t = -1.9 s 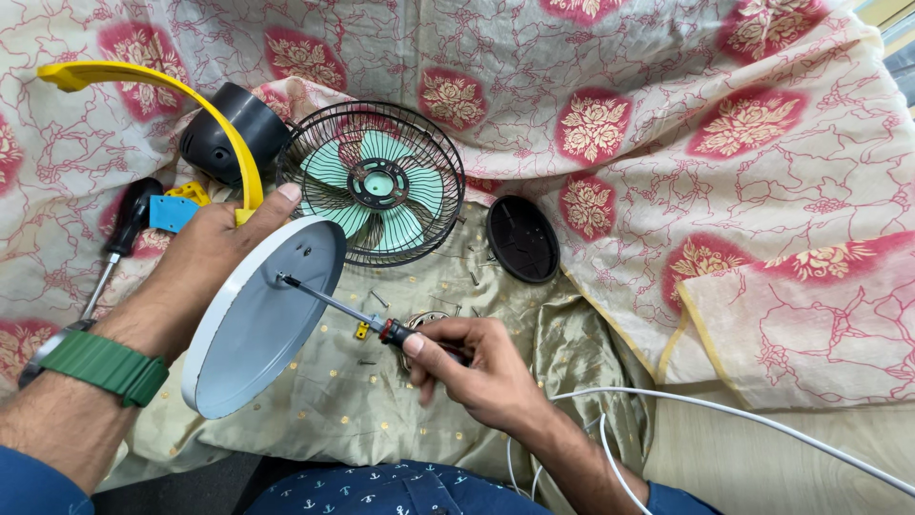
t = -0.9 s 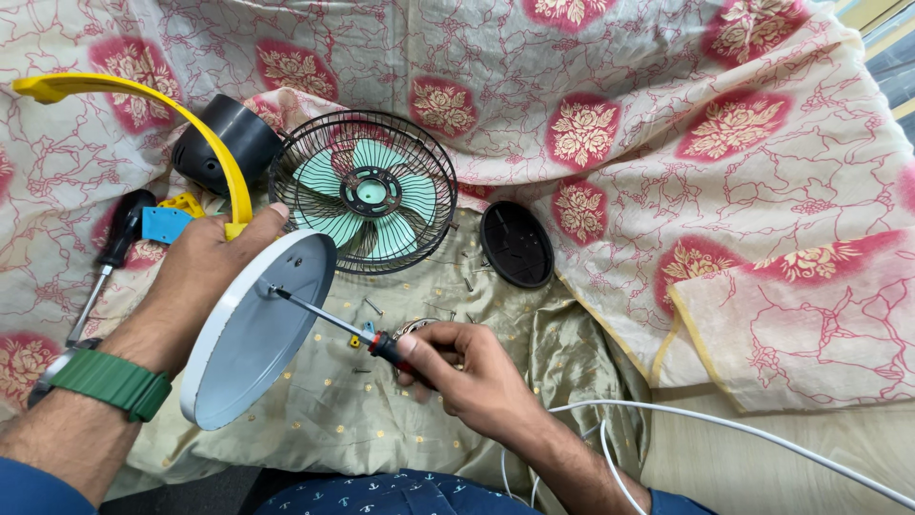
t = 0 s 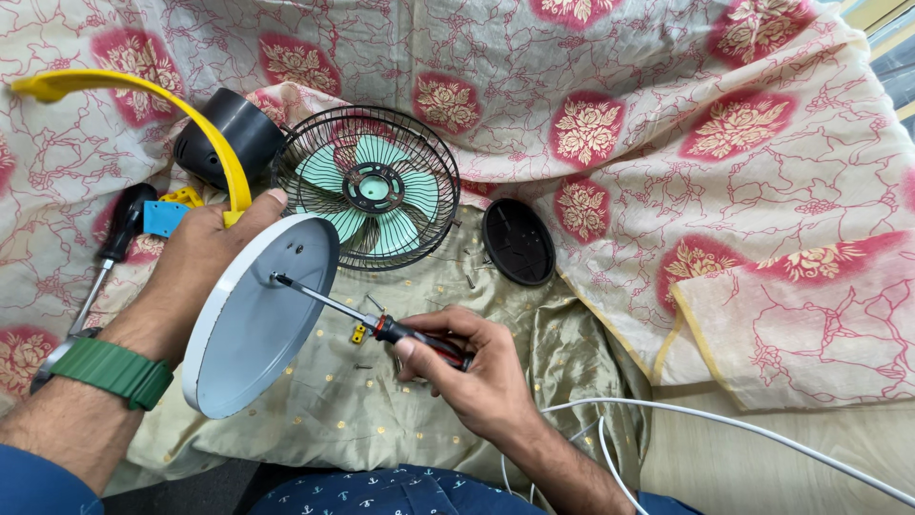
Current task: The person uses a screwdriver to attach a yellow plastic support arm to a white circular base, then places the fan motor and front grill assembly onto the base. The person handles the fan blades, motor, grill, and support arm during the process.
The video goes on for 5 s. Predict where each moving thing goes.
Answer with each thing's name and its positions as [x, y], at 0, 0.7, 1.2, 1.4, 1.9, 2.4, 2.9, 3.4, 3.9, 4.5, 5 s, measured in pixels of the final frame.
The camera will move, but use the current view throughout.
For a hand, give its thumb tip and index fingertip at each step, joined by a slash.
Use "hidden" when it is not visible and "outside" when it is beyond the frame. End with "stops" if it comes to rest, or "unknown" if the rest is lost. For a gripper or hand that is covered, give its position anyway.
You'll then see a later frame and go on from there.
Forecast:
white round base with curved yellow support arm: [262, 309] [258, 309] [260, 316] [260, 313] [263, 312] [262, 313] [262, 308] [261, 310] [250, 324] [263, 316] [265, 316]
screwdriver with red and black handle: [377, 325] [369, 331] [372, 332] [373, 329] [375, 331] [376, 326] [371, 328] [374, 325] [364, 330] [371, 345] [372, 340]
left hand: [281, 200]/[280, 257] [278, 198]/[276, 255] [279, 205]/[276, 263] [277, 202]/[272, 259] [278, 200]/[280, 250] [275, 200]/[279, 251] [274, 196]/[276, 248] [272, 197]/[275, 248] [265, 210]/[272, 259] [278, 203]/[281, 252] [277, 201]/[282, 257]
right hand: [402, 348]/[404, 326] [399, 344]/[395, 332] [403, 363]/[407, 342] [402, 354]/[404, 346] [405, 354]/[398, 358] [406, 341]/[405, 334] [401, 355]/[402, 339] [397, 355]/[401, 314] [410, 365]/[405, 331] [402, 347]/[395, 352] [401, 350]/[391, 367]

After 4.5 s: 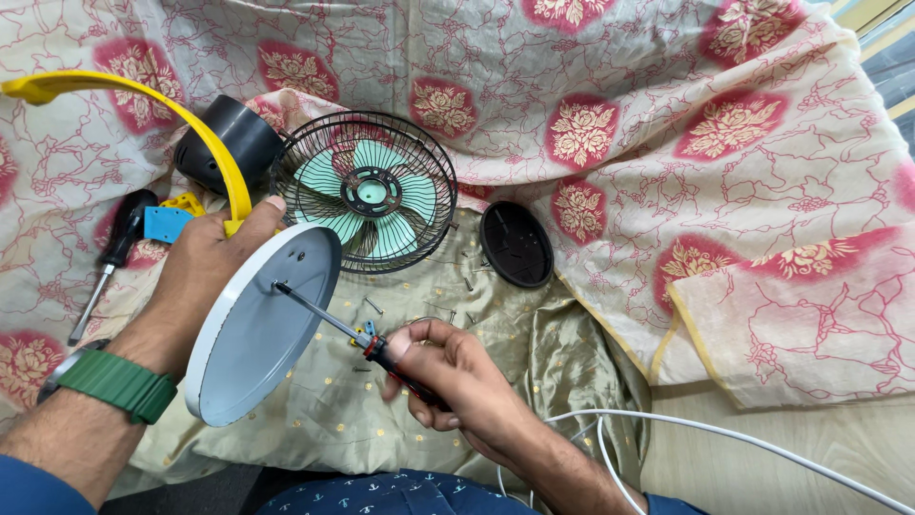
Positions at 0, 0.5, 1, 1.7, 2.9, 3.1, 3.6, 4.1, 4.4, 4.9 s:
white round base with curved yellow support arm: [263, 319] [265, 319] [271, 304] [247, 309] [282, 319] [300, 320] [318, 310] [351, 305] [361, 292] [348, 283]
screwdriver with red and black handle: [370, 346] [371, 341] [371, 347] [388, 307] [417, 324] [443, 308] [445, 275] [425, 296] [439, 295] [409, 307]
left hand: [276, 206]/[280, 255] [276, 205]/[282, 260] [284, 189]/[294, 233] [257, 198]/[269, 220] [286, 219]/[285, 260] [305, 266]/[305, 277] [321, 301]/[332, 245] [314, 321]/[366, 304] [318, 321]/[344, 224] [338, 300]/[295, 258]
right hand: [401, 348]/[394, 353] [400, 350]/[390, 368] [411, 341]/[364, 380] [405, 343]/[410, 296] [429, 343]/[425, 337] [441, 323]/[439, 320] [413, 286]/[414, 306] [393, 286]/[393, 306] [400, 294]/[402, 303] [355, 305]/[365, 308]

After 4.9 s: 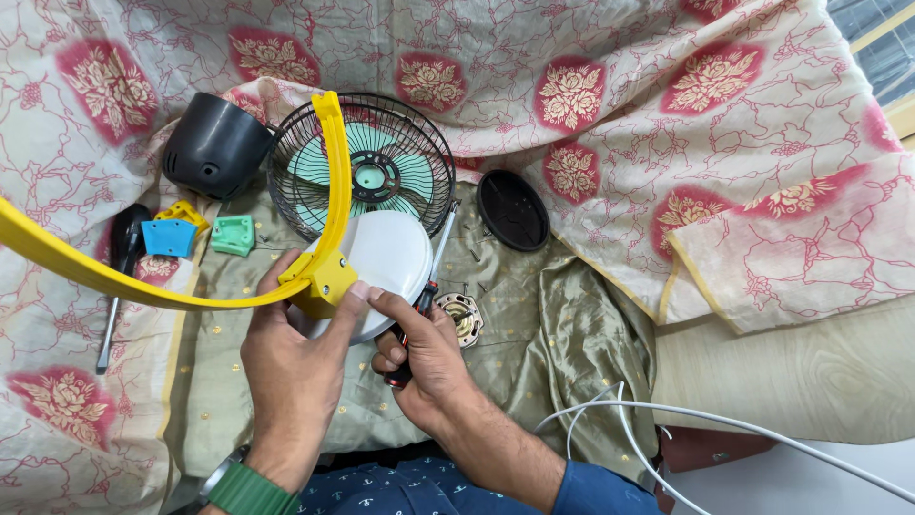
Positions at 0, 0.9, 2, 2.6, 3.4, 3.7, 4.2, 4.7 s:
white round base with curved yellow support arm: [365, 275] [327, 294] [341, 304] [349, 293] [342, 285] [331, 281] [326, 261] [323, 256]
screwdriver with red and black handle: [429, 290] [425, 288] [437, 285] [410, 298] [399, 312] [390, 320] [387, 311] [384, 302]
left hand: [359, 293]/[305, 256] [284, 291]/[276, 268] [303, 284]/[285, 263] [320, 286]/[297, 252] [317, 282]/[285, 239] [311, 288]/[282, 238] [306, 267]/[274, 216] [300, 263]/[268, 214]
right hand: [376, 295]/[384, 297] [433, 313]/[415, 293] [440, 315]/[428, 290] [423, 330]/[421, 289] [418, 345]/[410, 299] [403, 346]/[405, 307] [405, 354]/[425, 330] [407, 340]/[429, 321]

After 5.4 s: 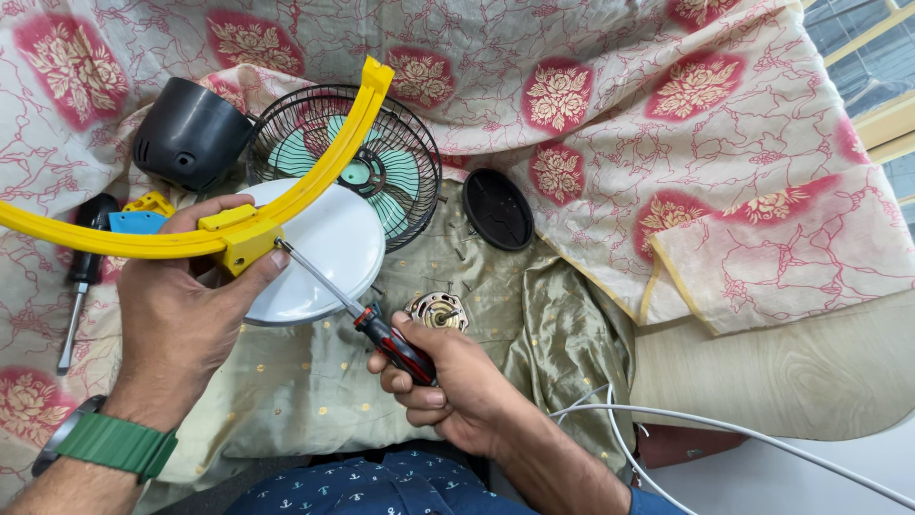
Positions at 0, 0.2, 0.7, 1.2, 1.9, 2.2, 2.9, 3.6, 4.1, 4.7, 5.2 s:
white round base with curved yellow support arm: [309, 253] [304, 241] [305, 248] [296, 255] [292, 260] [292, 260] [284, 259] [280, 263] [289, 260] [285, 260] [282, 262]
left hand: [282, 261]/[248, 204] [278, 250]/[242, 193] [284, 259]/[254, 202] [277, 265]/[248, 209] [273, 271]/[240, 217] [274, 266]/[236, 214] [270, 271]/[236, 217] stops
right hand: [401, 311]/[376, 364] [378, 347]/[389, 341] [383, 348]/[400, 336] [391, 347]/[387, 347] [381, 323]/[383, 328] [366, 339]/[378, 326] [380, 317]/[367, 351] [382, 329]/[389, 345] [390, 313]/[372, 365] [385, 311]/[373, 356] [364, 321]/[368, 354]

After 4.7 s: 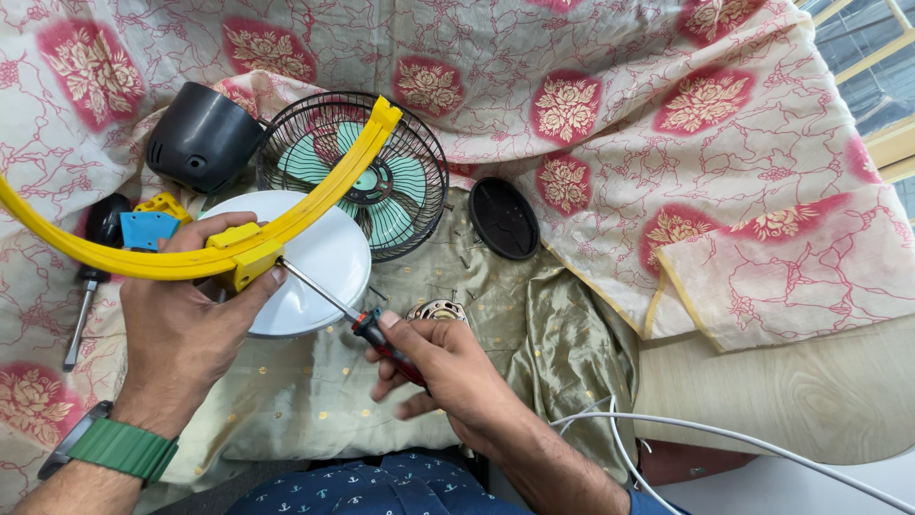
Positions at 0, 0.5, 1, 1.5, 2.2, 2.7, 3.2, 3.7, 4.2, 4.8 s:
white round base with curved yellow support arm: [293, 265] [290, 266] [288, 266] [287, 262] [287, 261] [292, 252] [235, 185] [225, 166] [244, 219] [320, 275]
screwdriver with red and black handle: [357, 319] [354, 325] [352, 323] [354, 320] [346, 320] [409, 280] [418, 282] [408, 286] [397, 296] [352, 319]
left hand: [279, 276]/[247, 220] [276, 279]/[246, 224] [270, 281]/[240, 225] [271, 277]/[239, 222] [268, 275]/[232, 221] [257, 252]/[228, 200] [247, 253]/[256, 201] [231, 269]/[259, 205] [262, 259]/[234, 208] [293, 272]/[269, 233]
right hand: [390, 317]/[377, 362] [369, 327]/[372, 359] [384, 317]/[372, 355] [378, 320]/[364, 341] [387, 315]/[359, 363] [445, 285]/[404, 318] [446, 292]/[409, 319] [437, 293]/[400, 322] [426, 303]/[399, 337] [373, 345]/[375, 335]

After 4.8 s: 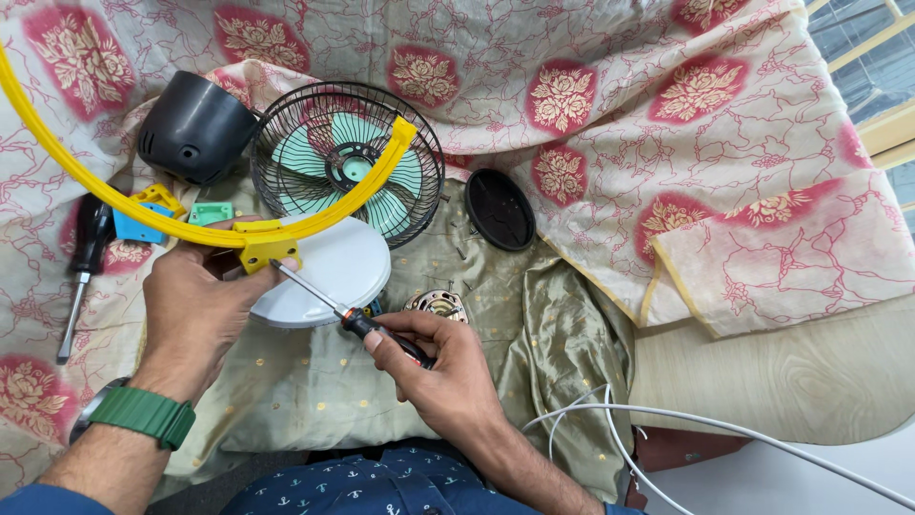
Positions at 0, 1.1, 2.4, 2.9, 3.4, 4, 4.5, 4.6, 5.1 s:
white round base with curved yellow support arm: [315, 270] [355, 282] [265, 298] [260, 305] [250, 299] [249, 299] [245, 310] [246, 305] [248, 288]
screwdriver with red and black handle: [347, 315] [367, 296] [339, 306] [341, 318] [334, 318] [332, 317] [329, 328] [328, 328] [326, 316]
left hand: [287, 267]/[262, 229] [314, 285]/[299, 255] [267, 285]/[225, 238] [264, 296]/[230, 248] [258, 293]/[217, 247] [253, 290]/[217, 248] [249, 301]/[215, 259] [249, 298]/[218, 255] [244, 283]/[206, 238]
right hand: [369, 340]/[371, 330] [391, 326]/[400, 293] [350, 333]/[382, 304] [352, 350]/[379, 322] [357, 332]/[362, 328] [355, 327]/[359, 334] [358, 321]/[339, 358] [363, 322]/[344, 347] [351, 312]/[351, 346]

